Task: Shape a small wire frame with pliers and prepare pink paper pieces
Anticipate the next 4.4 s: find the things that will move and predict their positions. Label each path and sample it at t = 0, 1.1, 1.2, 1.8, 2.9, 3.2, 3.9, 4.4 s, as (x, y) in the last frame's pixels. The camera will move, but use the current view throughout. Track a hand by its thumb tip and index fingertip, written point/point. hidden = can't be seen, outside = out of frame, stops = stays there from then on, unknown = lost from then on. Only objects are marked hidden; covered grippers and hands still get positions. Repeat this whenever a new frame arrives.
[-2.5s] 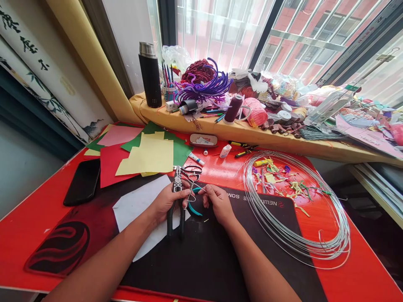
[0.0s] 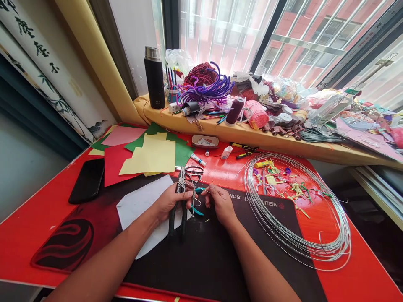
black-handled cutting pliers: (180, 198) (180, 198) (180, 198) (180, 199) (224, 178) (225, 178) (222, 176) (222, 176)
small bent wire frame: (196, 195) (196, 196) (196, 196) (195, 197) (230, 191) (226, 191) (207, 198) (185, 201)
left hand: (195, 192)/(193, 187) (195, 194)/(192, 187) (195, 194)/(192, 187) (195, 194)/(192, 189) (230, 169)/(230, 167) (223, 165)/(223, 163) (205, 189)/(205, 183) (185, 191)/(187, 188)
right hand: (210, 184)/(202, 195) (207, 185)/(200, 197) (207, 185)/(200, 197) (208, 185)/(201, 198) (244, 172)/(235, 182) (238, 172)/(229, 181) (218, 182)/(213, 193) (209, 187)/(204, 195)

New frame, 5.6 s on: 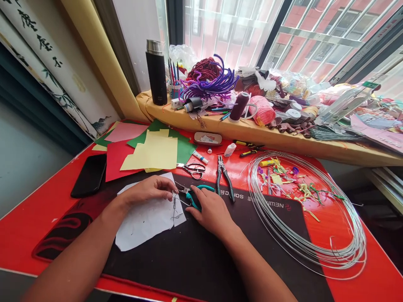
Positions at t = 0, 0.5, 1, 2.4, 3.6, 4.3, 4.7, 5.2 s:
small bent wire frame: (175, 206) (179, 206) (184, 201) (188, 207) stops
teal-handled pliers: (191, 195) (204, 185) stops
pink paper sheet: (127, 132) (127, 132) (127, 132) (127, 132) (130, 130) (133, 131) (130, 129) (119, 118)
left hand: (174, 197)/(177, 194) (178, 196)/(183, 192) (181, 192)/(184, 188) (184, 199)/(186, 192) (124, 134)/(118, 128) (126, 135)/(122, 133) (130, 134)/(124, 133) (112, 112)/(107, 110)
right hand: (188, 208)/(191, 186) (201, 193)/(205, 179) (200, 193)/(205, 179) (200, 192)/(200, 181) (202, 190)/(201, 184) stops

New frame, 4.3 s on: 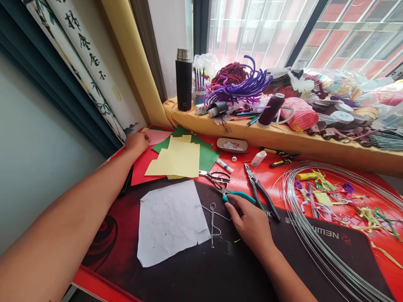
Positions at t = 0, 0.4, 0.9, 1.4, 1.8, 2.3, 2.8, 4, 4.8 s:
pink paper sheet: (157, 136) (155, 133) (147, 123) (170, 143) (198, 166) (203, 176) (214, 160) (220, 165) (198, 151)
left hand: (151, 139)/(148, 138) (154, 138)/(149, 137) (141, 118)/(137, 116) unknown
right hand: (228, 201)/(227, 195) (229, 201)/(227, 195) (228, 202)/(227, 195) (228, 202)/(226, 195) (235, 199)/(228, 195) (232, 202)/(227, 202) (240, 194)/(245, 209) (249, 190)/(246, 196) (222, 211)/(224, 207)

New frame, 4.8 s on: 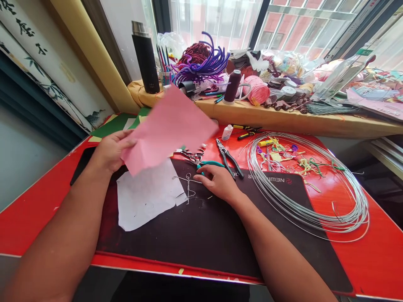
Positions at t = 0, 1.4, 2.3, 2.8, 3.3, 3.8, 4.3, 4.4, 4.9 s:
pink paper sheet: (169, 129) (178, 159) (160, 176) (159, 185) stops
left hand: (141, 142)/(139, 133) (149, 160)/(156, 151) (163, 158)/(160, 159) (160, 165)/(165, 161) (161, 166)/(167, 160) stops
right hand: (194, 176)/(198, 175) (212, 156)/(214, 163) (208, 159)/(207, 168) stops

